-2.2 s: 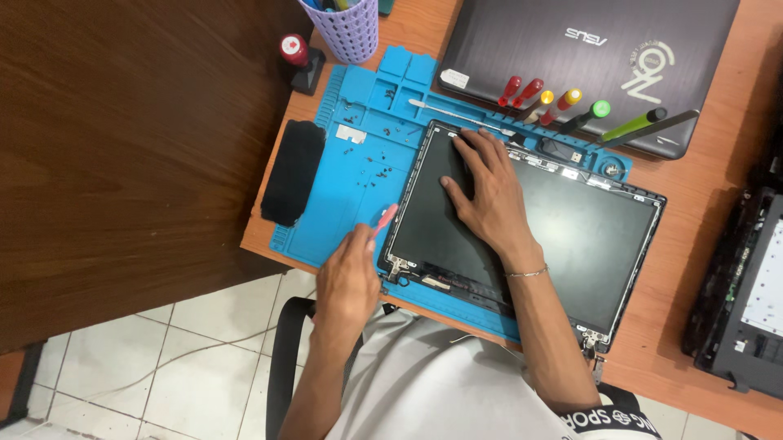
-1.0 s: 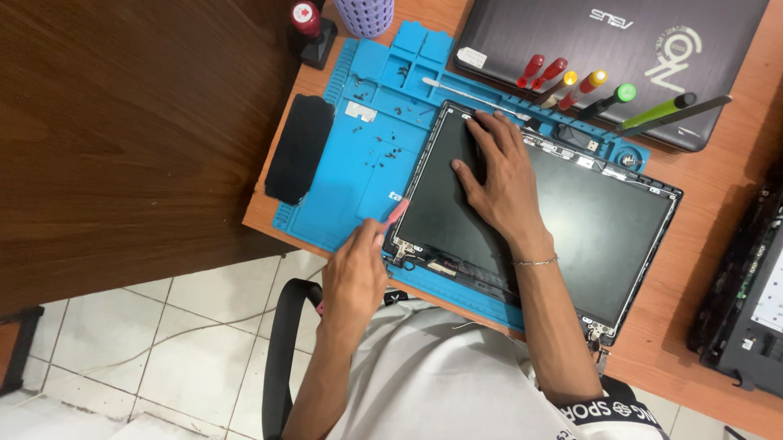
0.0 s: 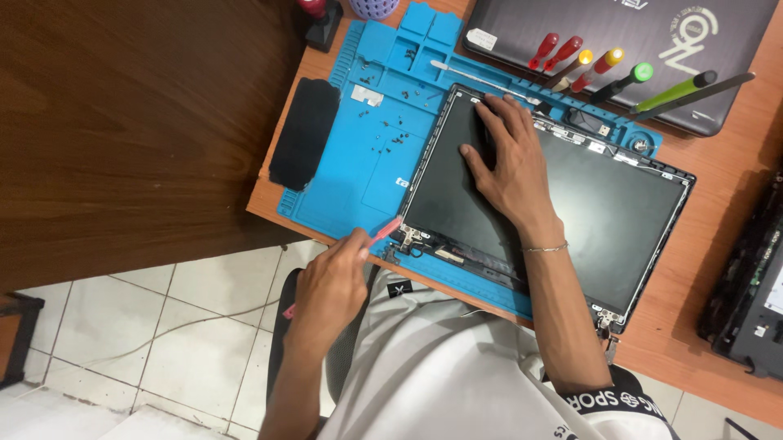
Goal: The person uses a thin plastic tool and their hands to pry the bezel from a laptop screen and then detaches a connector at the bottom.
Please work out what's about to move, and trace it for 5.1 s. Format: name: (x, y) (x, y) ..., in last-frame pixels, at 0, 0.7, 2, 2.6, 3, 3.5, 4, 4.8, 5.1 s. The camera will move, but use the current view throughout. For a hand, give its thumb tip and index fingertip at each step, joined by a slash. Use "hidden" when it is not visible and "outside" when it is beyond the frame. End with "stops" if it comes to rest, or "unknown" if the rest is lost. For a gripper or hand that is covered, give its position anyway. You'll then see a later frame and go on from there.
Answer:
pink toothbrush: (345, 266) (321, 252) (317, 247) (329, 260) (333, 253) (333, 242) (334, 234) (334, 239) (337, 252)
left hand: (361, 249)/(363, 251) (336, 248)/(356, 240) (322, 253)/(359, 234) (332, 262)/(380, 231) (345, 247)/(361, 235) (349, 235)/(358, 235) (358, 231)/(357, 240) (365, 239)/(363, 243) (349, 257)/(373, 238)
right hand: (464, 150)/(478, 104) (465, 150)/(479, 104) (467, 147)/(483, 101) (466, 146)/(482, 101) (467, 146)/(482, 101) (465, 147)/(482, 103) (466, 158)/(481, 112) (431, 271)/(427, 244) (438, 263)/(436, 256)

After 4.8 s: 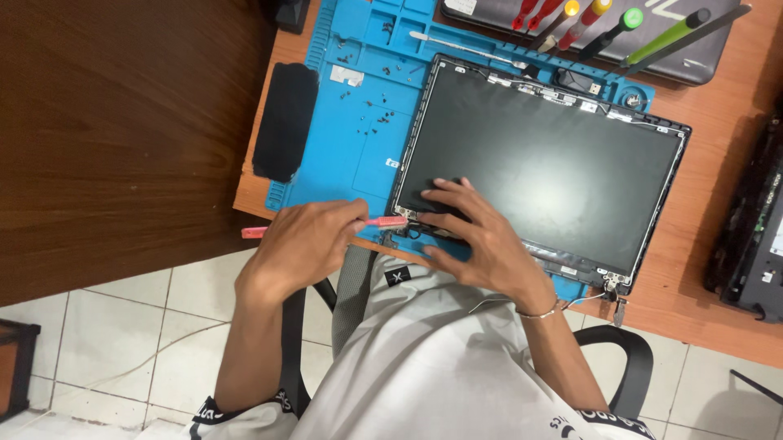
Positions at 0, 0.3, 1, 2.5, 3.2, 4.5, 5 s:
pink toothbrush: (324, 226) (329, 240) (353, 291) (348, 295) (340, 301) (343, 303) (337, 308)
left hand: (357, 223)/(355, 227) (342, 244)/(366, 222) (372, 281)/(382, 247) (364, 280)/(364, 270) (357, 295)/(359, 278) (357, 292)/(365, 274) (351, 298)/(354, 287)
right hand: (428, 250)/(422, 223) (435, 242)/(432, 234) stops

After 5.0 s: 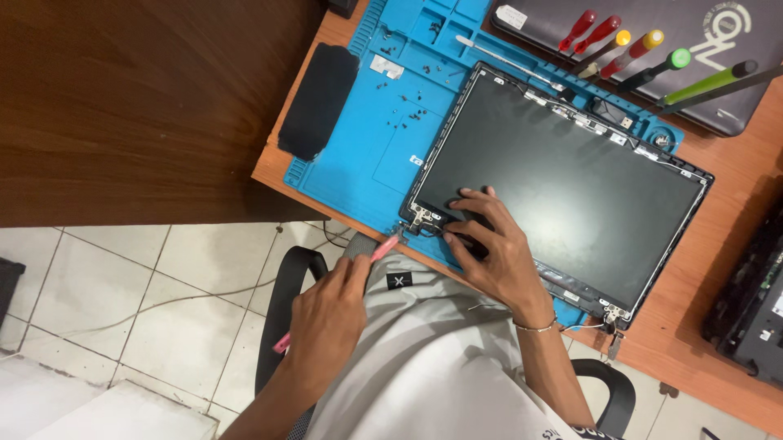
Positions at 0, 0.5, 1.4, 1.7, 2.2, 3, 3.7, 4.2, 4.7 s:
pink toothbrush: (338, 292) (343, 289) (361, 279) (353, 288) (354, 289) (367, 269) (358, 273) (365, 246) (355, 199)
left hand: (353, 284)/(358, 274) (361, 290)/(366, 271) (374, 268)/(377, 251) (368, 278)/(370, 271) (369, 280)/(375, 271) (389, 259)/(413, 217) (380, 268)/(409, 228) (384, 244)/(403, 216) (373, 204)/(379, 207)

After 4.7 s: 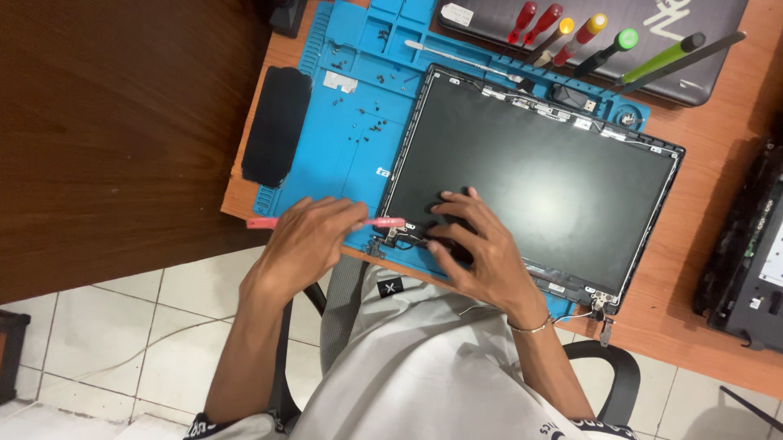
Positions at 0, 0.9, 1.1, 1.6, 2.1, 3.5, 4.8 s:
pink toothbrush: (325, 222) (312, 214) (309, 216) (308, 217) (311, 218) (344, 208) (350, 213)
left hand: (344, 225)/(351, 227) (333, 216)/(328, 223) (334, 218)/(329, 222) (332, 218)/(325, 224) (335, 219)/(332, 224) (372, 215)/(365, 214) (381, 220)/(382, 217)
right hand: (433, 245)/(433, 236) (432, 251)/(435, 235) (433, 250)/(435, 238) (434, 250)/(435, 239) (437, 250)/(436, 239) (441, 259)/(443, 253) (441, 266)/(440, 258)

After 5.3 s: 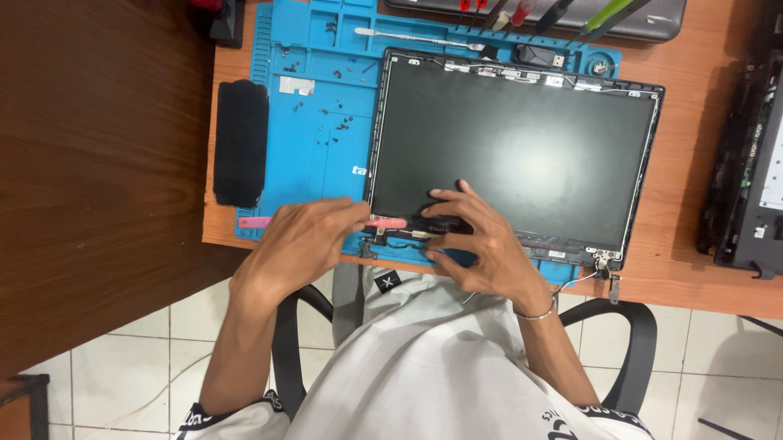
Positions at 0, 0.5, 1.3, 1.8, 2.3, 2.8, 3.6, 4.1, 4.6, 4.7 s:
pink toothbrush: (323, 222) (318, 232) (332, 233) (316, 234) (327, 228) (329, 229) (338, 231) (351, 238) (342, 246) (351, 244)
left hand: (354, 221)/(354, 220) (339, 233)/(355, 229) (350, 238)/(377, 225) (330, 240)/(357, 229) (340, 234)/(362, 226) (355, 233)/(369, 223) (360, 233)/(385, 225) (371, 242)/(391, 238) (360, 253)/(388, 243) (368, 249)/(393, 236)
right hand: (433, 259)/(430, 251) (433, 259)/(429, 250) (432, 259)/(428, 251) (432, 261)/(429, 253) (432, 260)/(428, 252) (431, 262)/(428, 253) (467, 239)/(464, 225) stops

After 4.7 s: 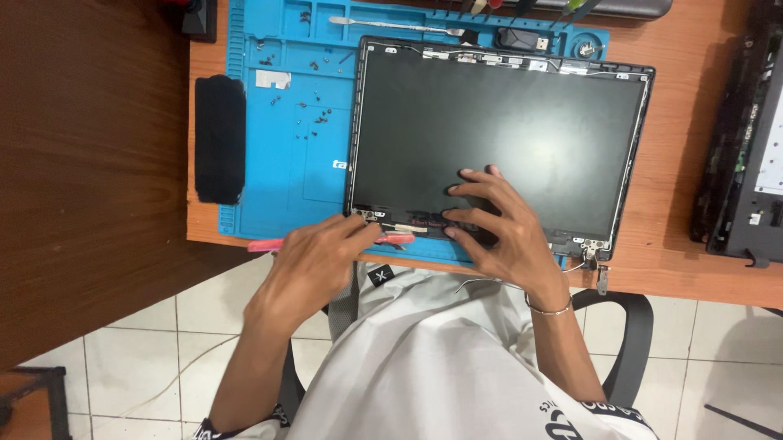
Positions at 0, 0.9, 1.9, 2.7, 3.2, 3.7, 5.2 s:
pink toothbrush: (332, 242) (312, 238) (318, 217) (345, 207) (365, 216) (351, 205) (363, 219)
left hand: (350, 246)/(375, 232) (326, 240)/(354, 220) (335, 216)/(345, 220) (374, 215)/(381, 200) (392, 235)/(398, 219) (369, 203)/(384, 205) (379, 233)/(403, 222)
right hand: (449, 233)/(446, 220) (450, 231)/(447, 221) (461, 235)/(459, 221) (469, 237)/(468, 221) (481, 235)/(481, 218) stops

